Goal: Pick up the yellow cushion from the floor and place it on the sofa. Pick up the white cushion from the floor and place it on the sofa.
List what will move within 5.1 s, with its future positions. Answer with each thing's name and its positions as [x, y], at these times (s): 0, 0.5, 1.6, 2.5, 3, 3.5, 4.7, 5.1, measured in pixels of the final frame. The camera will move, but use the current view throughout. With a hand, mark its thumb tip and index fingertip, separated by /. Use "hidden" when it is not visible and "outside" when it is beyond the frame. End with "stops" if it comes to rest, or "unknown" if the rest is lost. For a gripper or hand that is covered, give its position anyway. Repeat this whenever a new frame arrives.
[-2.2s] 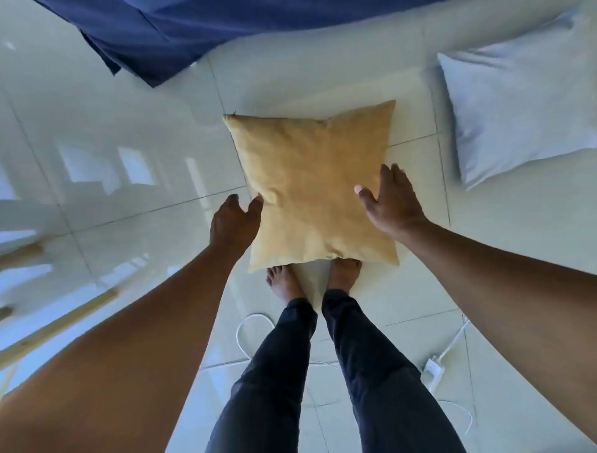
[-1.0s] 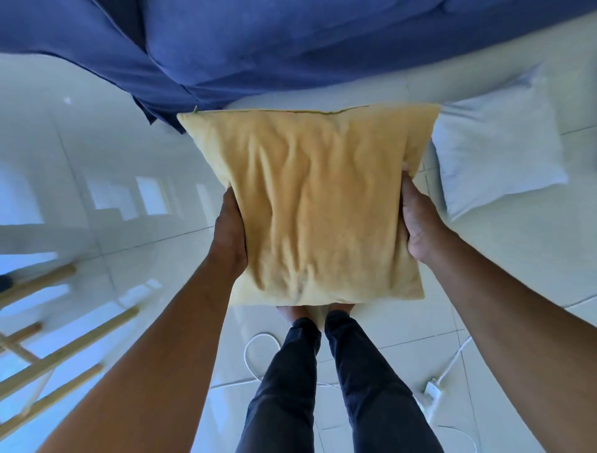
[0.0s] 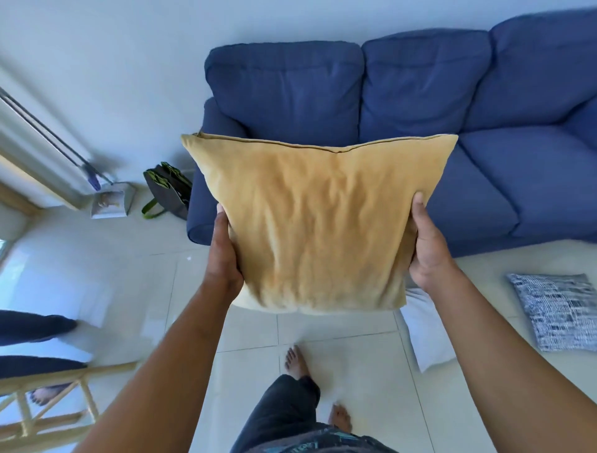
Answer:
yellow cushion: [320, 224] [309, 167] [312, 132] [304, 130] [302, 133] [302, 135] [347, 149] [347, 149]
left hand: [226, 203]/[250, 197] [236, 129]/[251, 141] [261, 96]/[260, 98] [257, 88]/[257, 89] [252, 78]/[252, 83] [248, 82]/[248, 85] [380, 103]/[376, 93] [465, 156]/[466, 142]
right hand: [413, 194]/[385, 201] [369, 115]/[368, 131] [350, 84]/[353, 86] [339, 80]/[340, 81] [338, 73]/[340, 74] [341, 71]/[342, 78] [428, 112]/[451, 113] [519, 181]/[551, 188]

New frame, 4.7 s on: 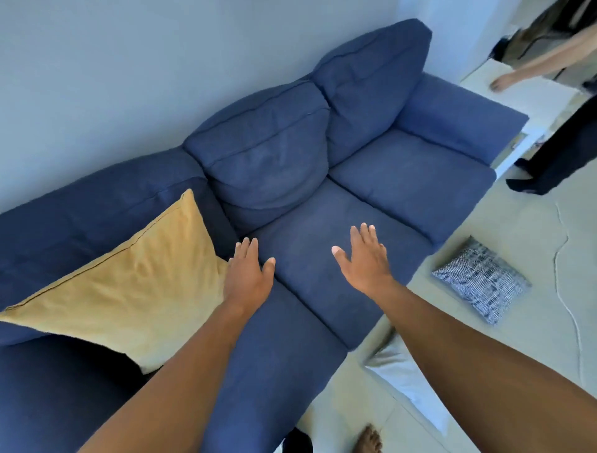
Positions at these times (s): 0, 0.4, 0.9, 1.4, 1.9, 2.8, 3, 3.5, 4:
white cushion: [409, 378] [409, 378] [409, 378] [409, 378] [409, 378] [435, 354] [455, 347] [523, 317] [517, 259]
left hand: [272, 259]/[254, 239] [416, 287]/[398, 259] [490, 308]/[477, 278] [460, 315]/[448, 294] [424, 330]/[413, 327] [435, 321]/[430, 325] [453, 310]/[447, 313] [510, 276]/[503, 274] [484, 229]/[474, 227]
right hand: [340, 246]/[360, 228] [493, 301]/[515, 286] [566, 344]/[594, 341] [511, 349]/[530, 352] [463, 360]/[478, 365] [492, 349]/[482, 361] [519, 342]/[512, 354] outside outside

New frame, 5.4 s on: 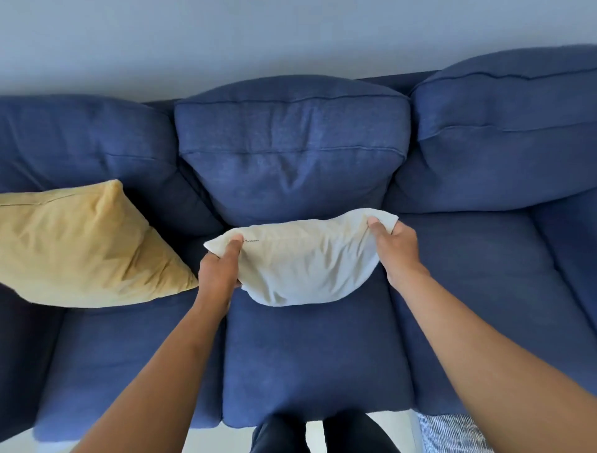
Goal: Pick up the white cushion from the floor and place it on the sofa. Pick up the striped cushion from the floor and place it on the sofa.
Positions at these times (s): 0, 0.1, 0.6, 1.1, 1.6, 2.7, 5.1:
white cushion: [306, 258] [304, 247] [302, 224] [304, 225] [305, 234] stops
black and white striped cushion: [452, 434] [452, 434] [452, 434] [452, 434] [452, 434] [452, 434] outside
left hand: [238, 235]/[242, 242] [240, 223]/[243, 232] [238, 191]/[240, 195] [233, 191]/[236, 192] [267, 233]/[260, 230] outside/[577, 440] [478, 445]/[468, 431]
right hand: [370, 216]/[369, 231] [365, 204]/[365, 223] [362, 174]/[359, 187] [365, 175]/[361, 188] [358, 222]/[360, 236] outside outside

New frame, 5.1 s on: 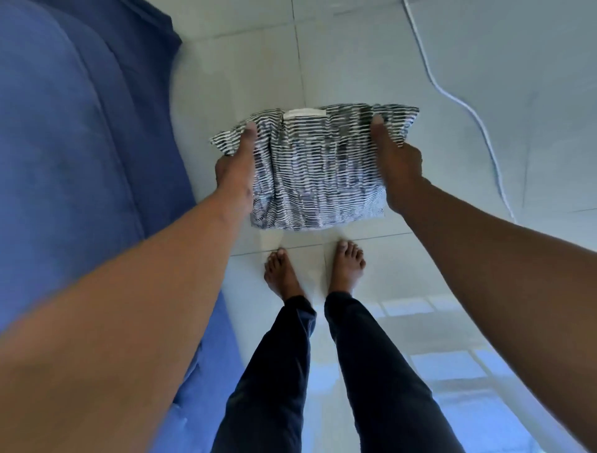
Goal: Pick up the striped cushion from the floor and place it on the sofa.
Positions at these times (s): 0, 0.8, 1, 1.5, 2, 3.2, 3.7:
black and white striped cushion: [317, 168] [107, 237] hidden hidden hidden outside outside

